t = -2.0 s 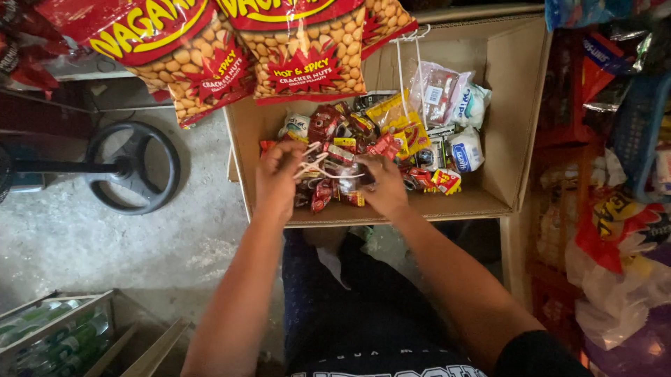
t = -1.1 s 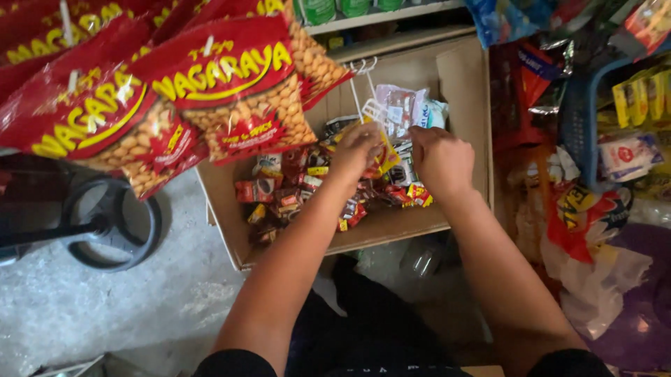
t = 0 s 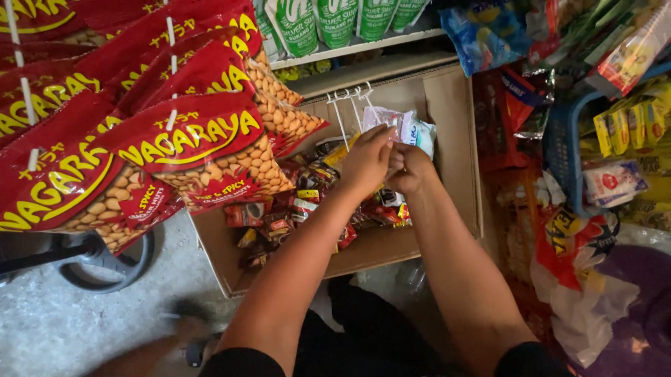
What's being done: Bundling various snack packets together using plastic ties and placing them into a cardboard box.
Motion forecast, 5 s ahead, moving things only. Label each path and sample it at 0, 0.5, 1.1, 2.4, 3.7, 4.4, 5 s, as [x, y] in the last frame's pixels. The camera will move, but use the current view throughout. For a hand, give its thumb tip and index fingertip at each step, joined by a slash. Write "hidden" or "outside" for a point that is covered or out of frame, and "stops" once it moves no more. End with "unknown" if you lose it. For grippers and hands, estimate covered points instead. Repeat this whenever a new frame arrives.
white plastic hanging hook: [375, 115] [366, 107] [343, 93] stops
small bunch of red coffee sachets: hidden hidden hidden outside [207, 258] [237, 225] hidden
left hand: [391, 142]/[394, 126] [377, 135]/[383, 128] [362, 161]/[366, 148] outside [195, 260]/[189, 239] [219, 222]/[219, 215] outside
right hand: [394, 141]/[394, 144] [382, 142]/[375, 141] [388, 146]/[380, 155] outside [214, 265]/[210, 231] [243, 234]/[239, 225] outside

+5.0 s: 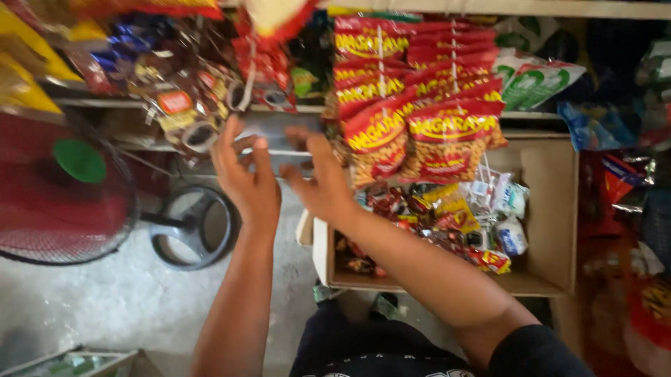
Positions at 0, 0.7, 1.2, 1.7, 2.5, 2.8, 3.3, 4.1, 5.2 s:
white plastic hanging hook: [250, 84] [267, 80] [291, 128] [407, 229] [400, 213] [397, 206] [401, 210] [512, 169] [506, 149]
bunch of red coffee sachets: [264, 71] [269, 49] [279, 109] [392, 233] [407, 222] [405, 211] [392, 200] [408, 200] [408, 200]
left hand: [260, 140]/[234, 119] [257, 99]/[256, 85] [223, 147]/[225, 138] [360, 222]/[377, 181] [399, 220]/[389, 216] [404, 209]/[395, 200] [396, 220]/[387, 214] [514, 188]/[500, 160] [501, 198]/[498, 184]
right hand: [285, 167]/[291, 133] [264, 58]/[260, 70] [307, 140]/[305, 158] [436, 247]/[441, 267] [427, 233]/[421, 199] [402, 223]/[399, 199] [397, 217]/[392, 197] [549, 213]/[546, 209] [515, 182]/[511, 181]

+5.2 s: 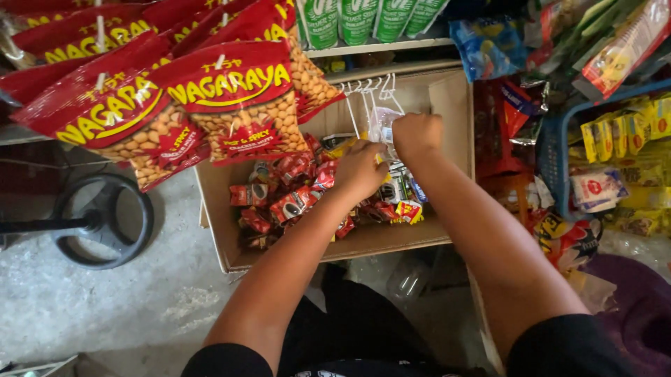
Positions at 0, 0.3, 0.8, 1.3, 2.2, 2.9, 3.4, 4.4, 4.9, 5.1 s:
white plastic hanging hook: [392, 99] [394, 108] [405, 115] stops
white plastic hanging hook: hidden hidden hidden hidden hidden hidden outside [327, 264] [347, 198] [356, 202]
bunch of brown coffee sachets: outside outside outside outside outside outside outside [296, 284] [342, 196] [346, 200]
left hand: [385, 165]/[383, 147] [380, 164]/[378, 149] [373, 165]/[371, 150] [306, 189]/[309, 176] outside outside outside [269, 326]/[276, 323] [330, 205]/[299, 171] [340, 206]/[310, 171]
right hand: [407, 138]/[405, 137] [400, 148]/[400, 146] [397, 159]/[404, 147] [339, 199]/[339, 196] outside outside [8, 137]/[58, 150] [346, 245]/[332, 224] [377, 201]/[385, 194] [370, 205]/[379, 198]

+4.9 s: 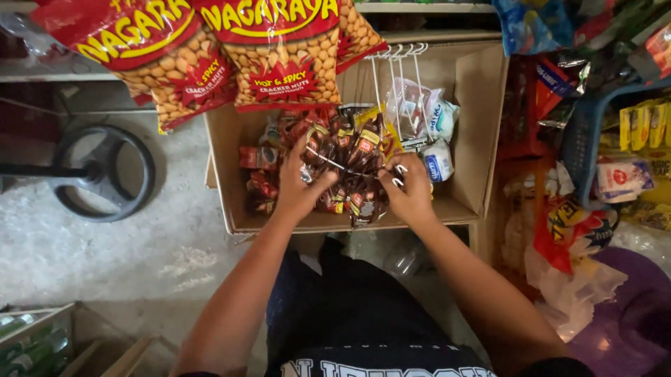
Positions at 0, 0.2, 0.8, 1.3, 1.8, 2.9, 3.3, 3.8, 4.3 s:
white plastic hanging hook: [351, 170] [360, 174] [357, 177] [354, 176] [346, 184] [337, 175] [352, 169] [368, 180] [383, 172]
bunch of brown coffee sachets: [346, 168] [350, 171] [340, 169] [330, 172] [308, 170] [278, 169] [281, 164] [292, 159] [293, 173]
left hand: [333, 175]/[304, 138] [343, 177]/[315, 139] [330, 170]/[323, 151] [344, 182]/[326, 155] [333, 187]/[332, 170] [369, 205]/[353, 159] [353, 188]/[336, 153] [311, 167]/[282, 142] [351, 185]/[358, 172]
right hand: [382, 174]/[390, 168] [374, 178]/[384, 172] [370, 178]/[380, 176] [363, 170]/[372, 168] [349, 185]/[355, 177] [342, 170]/[353, 150] [346, 167]/[355, 149] [396, 155]/[400, 132] [404, 133]/[401, 120]

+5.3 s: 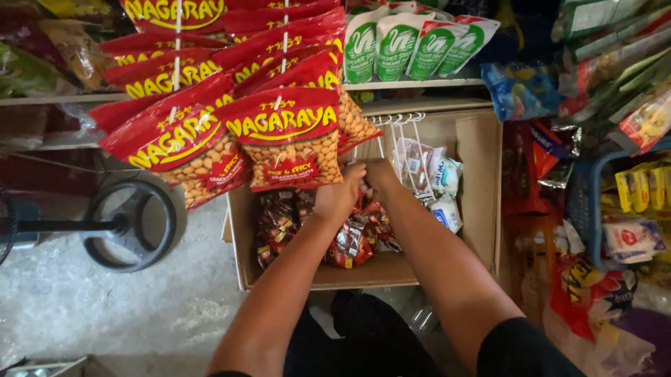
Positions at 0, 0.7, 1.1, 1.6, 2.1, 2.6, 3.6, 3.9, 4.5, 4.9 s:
white plastic hanging hook: [405, 149] [405, 149] [405, 149] [405, 149] [405, 149] [405, 149] [405, 149] [405, 149] [405, 149] [420, 124]
white plastic hanging hook: [420, 149] [420, 149] [420, 149] [420, 149] [420, 149] [420, 149] [420, 149] [420, 149] [418, 139] [433, 124]
white plastic hanging hook: [356, 155] [355, 151] [354, 146] [348, 150] [362, 138] [360, 141] [407, 176] [491, 151] hidden hidden
bunch of white plastic hooks: [396, 147] [396, 147] [396, 147] [396, 147] [396, 147] [396, 147] [396, 147] [396, 147] [396, 146] [417, 126]
left hand: [361, 174]/[362, 168] [358, 175]/[359, 167] [347, 177]/[353, 163] [347, 187]/[352, 177] [353, 172]/[363, 159] [355, 166]/[363, 155] [399, 201]/[412, 183] [413, 195]/[414, 178] [400, 162]/[400, 165] [421, 155]/[419, 148]
right hand: [359, 159]/[353, 163] [356, 162]/[352, 166] [359, 155]/[353, 155] [355, 167]/[349, 172] [362, 151]/[350, 152] [367, 155]/[355, 154] [411, 178]/[411, 167] [456, 183]/[458, 179] [412, 147]/[407, 157] [422, 140]/[416, 148]

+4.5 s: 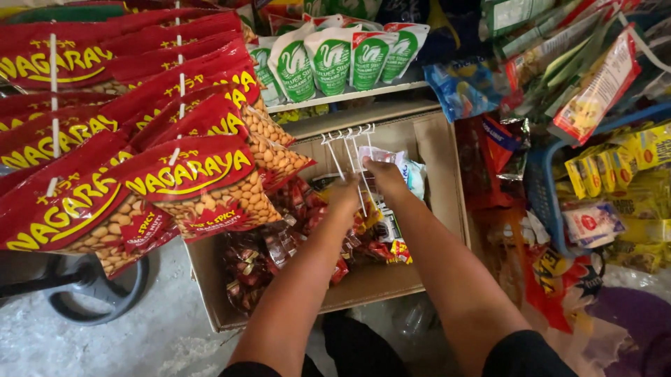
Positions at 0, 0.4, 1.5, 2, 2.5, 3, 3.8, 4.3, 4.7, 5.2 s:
white plastic hanging hook: [358, 154] [365, 137] hidden hidden hidden hidden hidden hidden hidden hidden
white plastic hanging hook: [371, 149] [378, 135] hidden hidden hidden hidden hidden hidden hidden hidden
red Nagaraya cracker nuts bag: [197, 186] [197, 186] [197, 186] [197, 186] [197, 186] [174, 143] [185, 144] [235, 191] [319, 211] [288, 212]
bunch of white plastic hooks: [350, 159] [361, 139] [415, 213] [417, 221] stops
left hand: [356, 174]/[358, 177] [369, 168]/[368, 161] [368, 273]/[364, 258] [373, 269]/[370, 250] [320, 258]/[321, 238] [109, 210]/[48, 146] [139, 170]/[95, 92] [175, 232]/[129, 157] [300, 242]/[282, 201] [280, 226]/[273, 215]
right hand: [365, 159]/[363, 169] [370, 153]/[366, 161] [417, 238]/[419, 203] [416, 235]/[428, 201] [335, 193]/[346, 161] [199, 126]/[217, 68] [177, 123]/[186, 94] [244, 160]/[252, 140] [335, 184]/[344, 165] [303, 223]/[297, 207]

